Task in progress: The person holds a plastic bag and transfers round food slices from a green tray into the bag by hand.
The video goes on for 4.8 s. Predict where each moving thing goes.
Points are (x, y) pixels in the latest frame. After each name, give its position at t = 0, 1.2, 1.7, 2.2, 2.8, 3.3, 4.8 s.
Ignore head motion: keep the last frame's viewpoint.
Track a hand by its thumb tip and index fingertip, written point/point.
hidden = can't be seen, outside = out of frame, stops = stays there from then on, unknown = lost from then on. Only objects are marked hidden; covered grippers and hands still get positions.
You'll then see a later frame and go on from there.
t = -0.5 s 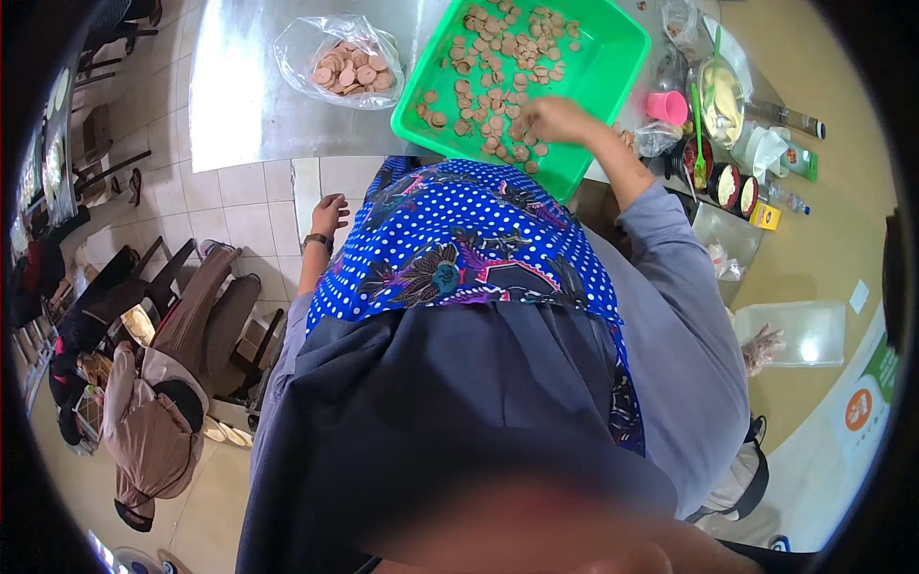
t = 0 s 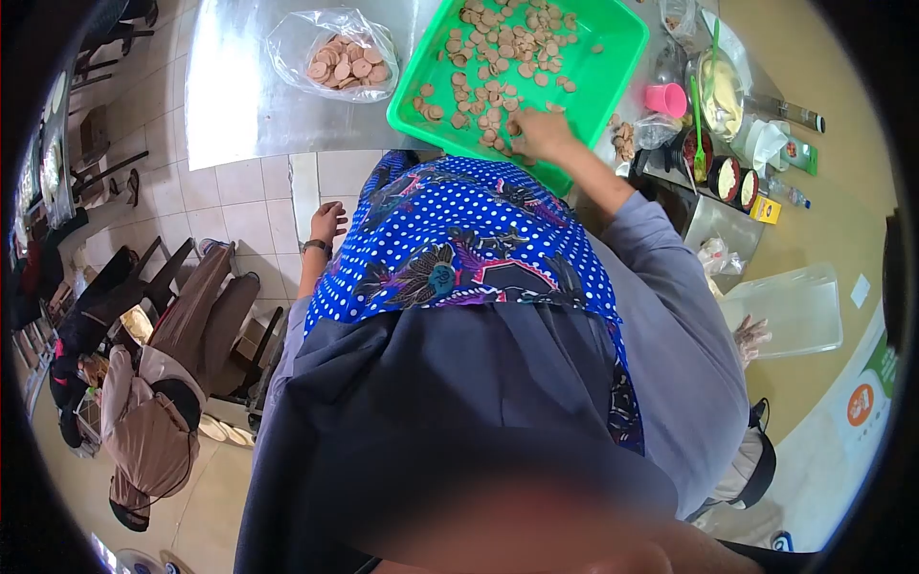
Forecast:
round brown food slice: hidden (523, 130) (520, 123) (529, 61) (534, 78) hidden hidden
right hand: (522, 137)/(524, 129) (531, 137)/(524, 131) (518, 129)/(517, 126) (529, 66)/(525, 60) (531, 75)/(526, 70) (506, 113)/(501, 102) (511, 108)/(525, 103)

